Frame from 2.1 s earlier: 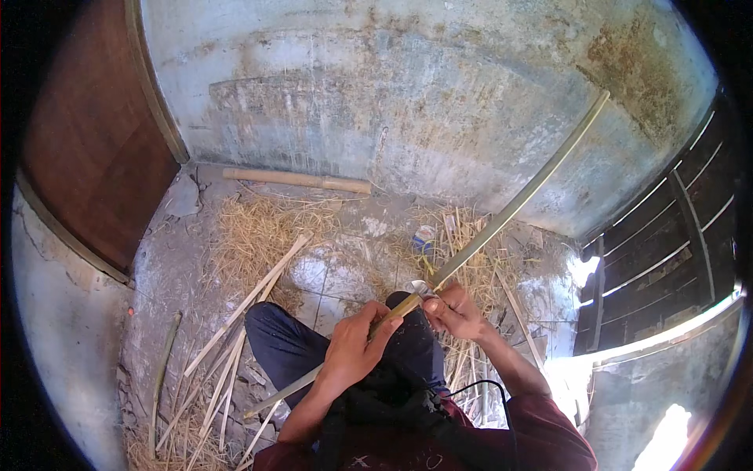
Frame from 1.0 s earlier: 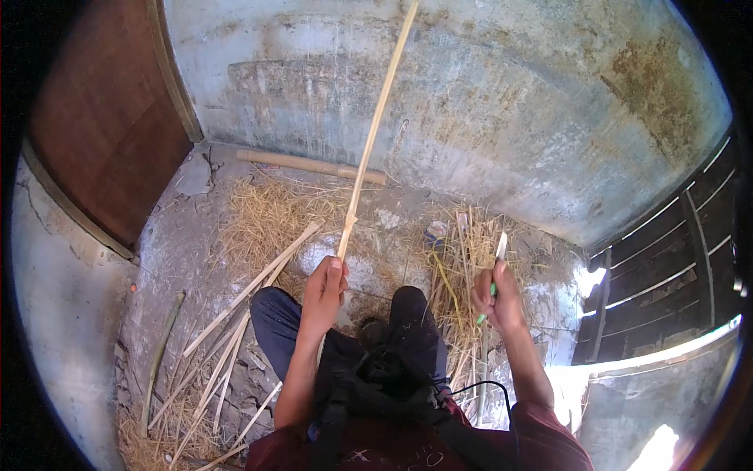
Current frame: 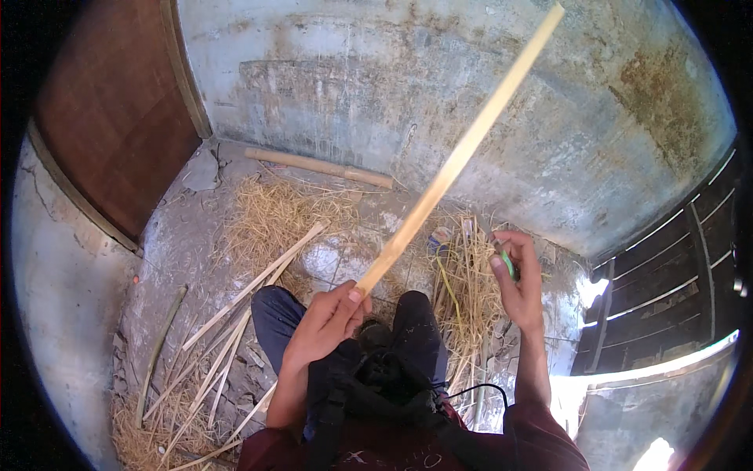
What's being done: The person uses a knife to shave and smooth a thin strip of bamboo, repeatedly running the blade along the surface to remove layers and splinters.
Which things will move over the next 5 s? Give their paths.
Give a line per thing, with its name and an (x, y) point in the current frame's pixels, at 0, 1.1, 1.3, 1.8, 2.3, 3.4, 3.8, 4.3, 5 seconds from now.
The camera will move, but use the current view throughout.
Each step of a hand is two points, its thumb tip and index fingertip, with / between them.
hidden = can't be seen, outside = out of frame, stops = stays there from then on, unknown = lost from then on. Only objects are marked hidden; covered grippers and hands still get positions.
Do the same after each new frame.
long split bamboo strip: (400, 241) (436, 240) (439, 240) (441, 244) (443, 246) (427, 272) (426, 260) (432, 269) (423, 255)
green-handled knife: (504, 256) (425, 270) (426, 273) (424, 278) (429, 276) (520, 216) (461, 267) (464, 244) (457, 284)
left hand: (355, 289)/(365, 310) (373, 312)/(371, 302) (375, 312)/(374, 299) (379, 317)/(384, 313) (374, 317)/(373, 323) (371, 329)/(368, 338) (369, 316)/(374, 336) (382, 320)/(378, 314) (384, 302)/(382, 301)
right hand: (491, 259)/(499, 236) (430, 289)/(426, 273) (431, 286)/(428, 274) (428, 292)/(430, 277) (434, 288)/(434, 277) (522, 228)/(524, 227) (452, 271)/(470, 245) (436, 264)/(433, 258) (457, 298)/(470, 276)

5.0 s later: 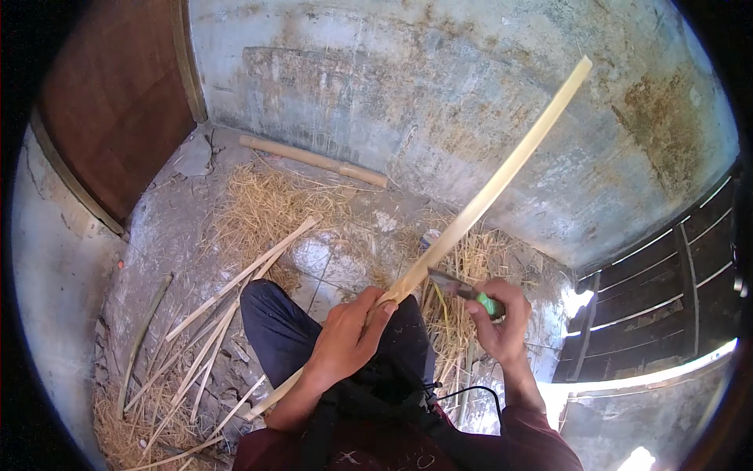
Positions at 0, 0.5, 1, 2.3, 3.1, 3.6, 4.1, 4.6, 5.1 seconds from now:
long split bamboo strip: (431, 259) (445, 253) (443, 270) (458, 269) (449, 273) (450, 277) (436, 272) (448, 274) (448, 279)
green-handled knife: (464, 290) (453, 305) (506, 267) (472, 287) (431, 330) (430, 321) (487, 266) (443, 305) (438, 310)
left hand: (390, 305)/(386, 303) (396, 311)/(386, 304) (397, 322)/(388, 318) (397, 337)/(378, 336) (395, 332)/(390, 324) (401, 334)/(391, 332) (390, 331)/(379, 327) (395, 334)/(383, 322) (399, 335)/(384, 326)
right hand: (462, 304)/(477, 283) (454, 321)/(460, 310) (493, 283)/(499, 278) (474, 296)/(484, 291) (428, 338)/(439, 328) (426, 328)/(439, 324) (486, 274)/(496, 279) (438, 316)/(451, 311) (432, 317)/(447, 312)

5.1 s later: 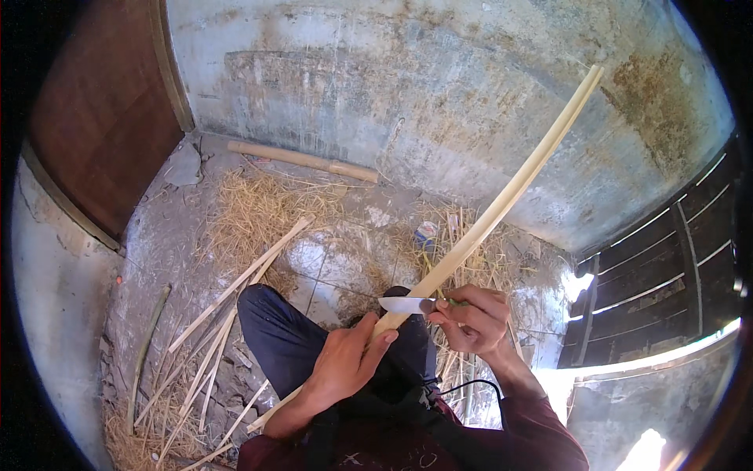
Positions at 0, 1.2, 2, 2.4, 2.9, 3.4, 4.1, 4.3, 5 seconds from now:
long split bamboo strip: (440, 273) (438, 283) (433, 286) (425, 289) (421, 294) (378, 297) (393, 255) (418, 257) (451, 253)
green-handled knife: (431, 306) (485, 259) (528, 224) (547, 203) (560, 190) (544, 209) (515, 242) (467, 262) (432, 298)
left hand: (393, 334)/(377, 325) (386, 346)/(370, 338) (378, 348)/(368, 334) (369, 352)/(357, 341) (361, 357)/(350, 351) (341, 342)/(326, 344) (362, 316)/(348, 317) (383, 314)/(368, 313) (412, 322)/(386, 312)
right hand: (425, 314)/(440, 308) (486, 268)/(501, 269) (525, 233)/(531, 241) (545, 211)/(550, 220) (561, 197)/(561, 205) (527, 263)/(531, 264) (506, 242)/(515, 229) (462, 276)/(475, 258) (427, 313)/(440, 295)

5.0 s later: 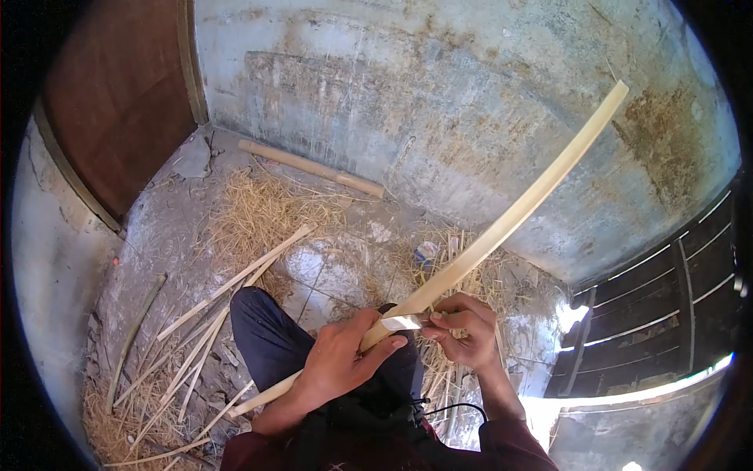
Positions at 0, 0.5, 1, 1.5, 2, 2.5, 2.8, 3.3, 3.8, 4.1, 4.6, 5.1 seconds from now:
long split bamboo strip: (447, 278) (452, 286) (452, 285) (448, 288) (461, 284) (447, 292) (440, 285) (435, 292) (447, 281) (441, 275) (449, 280) (455, 282)
green-handled knife: (424, 320) (427, 327) (430, 329) (494, 279) (455, 304) (482, 284) (488, 268) (475, 273) (447, 316) (448, 305) (447, 306) (446, 311)
left hand: (401, 342)/(377, 329) (406, 347)/(377, 335) (407, 347)/(384, 335) (403, 349)/(381, 337) (404, 350)/(380, 340) (395, 349)/(382, 335) (389, 347)/(375, 335) (388, 349)/(365, 348) (401, 345)/(382, 335) (399, 335)/(381, 331) (400, 332)/(385, 327) (407, 331)/(389, 329)
right hand: (418, 335)/(432, 318) (415, 341)/(436, 326) (418, 338)/(448, 332) (473, 288)/(492, 295) (443, 312)/(469, 310) (464, 297)/(486, 301) (496, 264)/(509, 276) (472, 280)/(491, 281) (431, 329)/(462, 319) (432, 320)/(463, 311) (432, 321)/(458, 312) (432, 325)/(458, 321)

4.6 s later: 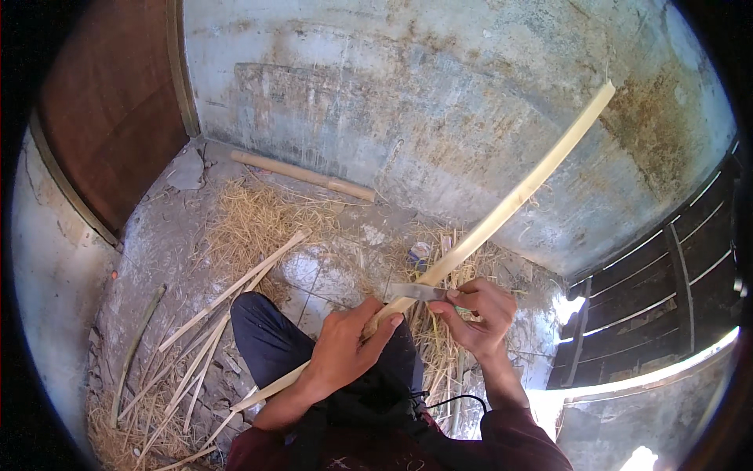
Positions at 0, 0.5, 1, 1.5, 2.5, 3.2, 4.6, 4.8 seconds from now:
long split bamboo strip: (440, 270) (446, 270) (447, 268) (447, 267) (428, 270) (408, 266) (423, 285) (420, 288)
green-handled knife: (440, 294) (439, 299) (443, 294) (451, 287) (486, 244) (488, 226) (505, 222) (511, 215)
left hand: (396, 321)/(382, 317) (403, 319)/(386, 319) (405, 323)/(386, 323) (404, 321)/(384, 325) (385, 322)/(367, 325) (368, 322)/(352, 326) (377, 338)/(360, 341) (375, 340)/(359, 343)
right hand: (426, 309)/(451, 300) (426, 313)/(451, 307) (430, 304)/(456, 307) (437, 297)/(462, 303) (476, 249)/(495, 260) (483, 242)/(496, 233) (504, 232)/(513, 238) (513, 223)/(521, 228)

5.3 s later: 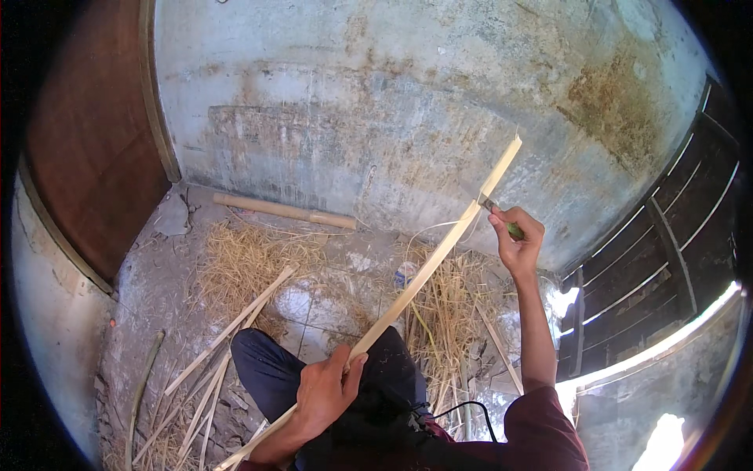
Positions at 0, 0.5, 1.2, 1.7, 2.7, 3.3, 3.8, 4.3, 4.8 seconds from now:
long split bamboo strip: (398, 306) (391, 321) (376, 300) (405, 300) (417, 292) (427, 286) (450, 295) (454, 307) (455, 316)
green-handled knife: (499, 214) (519, 195) (529, 217) (416, 298) (431, 287) (446, 301) (449, 310) (451, 321) (484, 309)
left hand: (362, 360)/(347, 365) (360, 364)/(345, 368) (350, 350)/(339, 355) (366, 354)/(355, 366) (383, 328)/(377, 318) (388, 329)/(387, 344) (383, 348)/(374, 367) (379, 356)/(365, 382) (377, 362)/(361, 387)
right hand: (493, 216)/(497, 218) (516, 196)/(519, 200) (536, 217)/(528, 216) (412, 310)/(423, 299) (412, 299)/(406, 303) (443, 313)/(456, 297) (439, 326)/(459, 317) (441, 334)/(466, 325) (475, 322)/(501, 318)

